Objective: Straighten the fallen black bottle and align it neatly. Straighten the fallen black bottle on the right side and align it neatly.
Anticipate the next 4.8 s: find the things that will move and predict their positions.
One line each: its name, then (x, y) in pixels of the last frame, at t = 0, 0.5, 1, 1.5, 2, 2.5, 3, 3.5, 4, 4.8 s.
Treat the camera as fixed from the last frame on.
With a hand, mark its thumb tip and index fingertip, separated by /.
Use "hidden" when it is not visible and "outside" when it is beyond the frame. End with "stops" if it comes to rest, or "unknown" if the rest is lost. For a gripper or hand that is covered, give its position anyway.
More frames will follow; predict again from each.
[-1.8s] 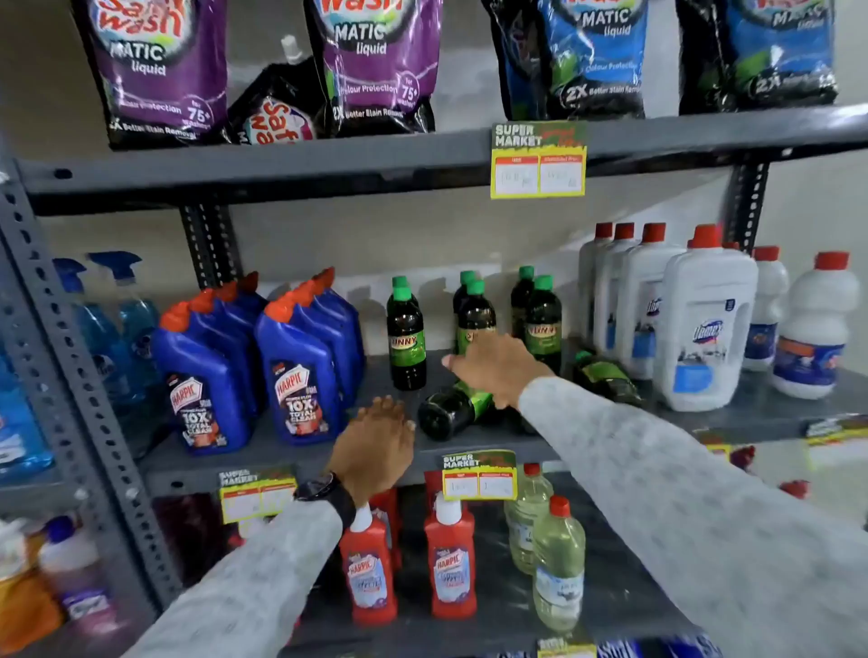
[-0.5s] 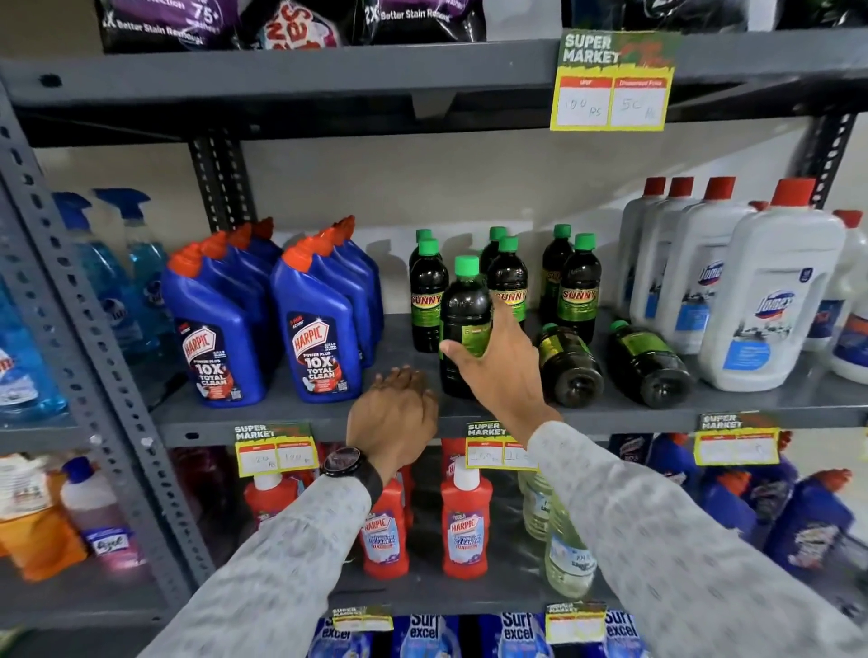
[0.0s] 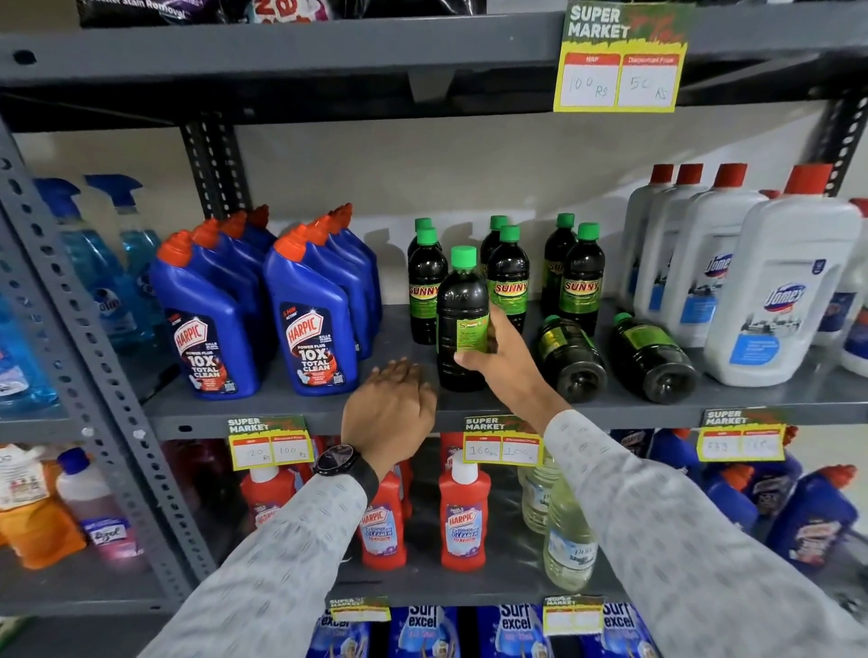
black Sunny bottle with green cap: (568, 357) (568, 357) (568, 357) (568, 357) (568, 357) (573, 361) (558, 283) (550, 317) stops
left hand: (422, 387)/(413, 372) (422, 386)/(413, 369) (423, 387)/(414, 371) (422, 386)/(413, 371) (429, 378)/(417, 363) (428, 379)/(417, 363) stops
right hand: (453, 361)/(464, 311) (444, 348)/(465, 311) (446, 351)/(467, 314) (442, 356)/(478, 315) (541, 289)/(559, 276) (535, 346)/(562, 348) (531, 285)/(573, 281) (522, 331)/(566, 304) (519, 350)/(546, 320) (536, 354)/(552, 305)

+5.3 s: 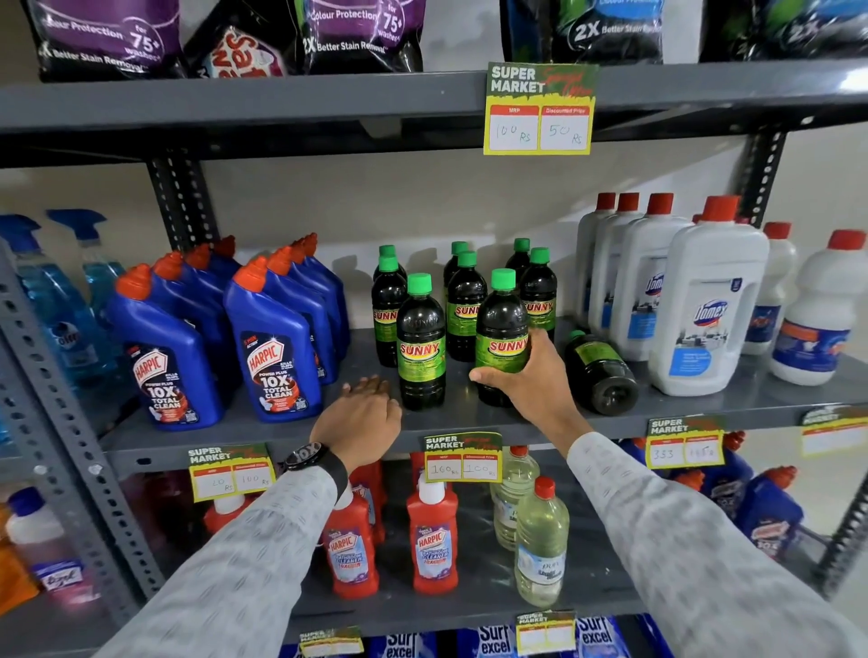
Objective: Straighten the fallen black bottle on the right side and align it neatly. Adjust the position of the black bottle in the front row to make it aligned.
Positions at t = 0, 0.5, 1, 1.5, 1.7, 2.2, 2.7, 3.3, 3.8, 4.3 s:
black Sunny bottle with green cap: (420, 345) (420, 345) (420, 345) (420, 345) (420, 345) (420, 345) (420, 345) (421, 344) (400, 345) (396, 347)
black Sunny bottle with green cap: (502, 339) (500, 340) (500, 340) (500, 340) (500, 340) (500, 340) (500, 340) (500, 340) (486, 341) (479, 343)
black Sunny bottle with green cap: (598, 372) (598, 376) (591, 343) (577, 332) stops
left hand: (390, 399)/(383, 380) (391, 399)/(384, 381) (391, 400)/(383, 382) (388, 396)/(381, 377) (390, 400)/(382, 380) (391, 396)/(383, 378) (392, 399)/(384, 379) (433, 383)/(400, 335) (417, 392)/(391, 343) (413, 392)/(392, 341)
right hand: (468, 375)/(508, 337) (579, 338)/(610, 335) (571, 318)/(602, 340) (555, 340)/(596, 338) (551, 344)/(597, 336) (551, 366)/(594, 334) (549, 371)/(598, 336) (508, 386)/(544, 352) (477, 385)/(509, 347) (470, 387)/(501, 345)

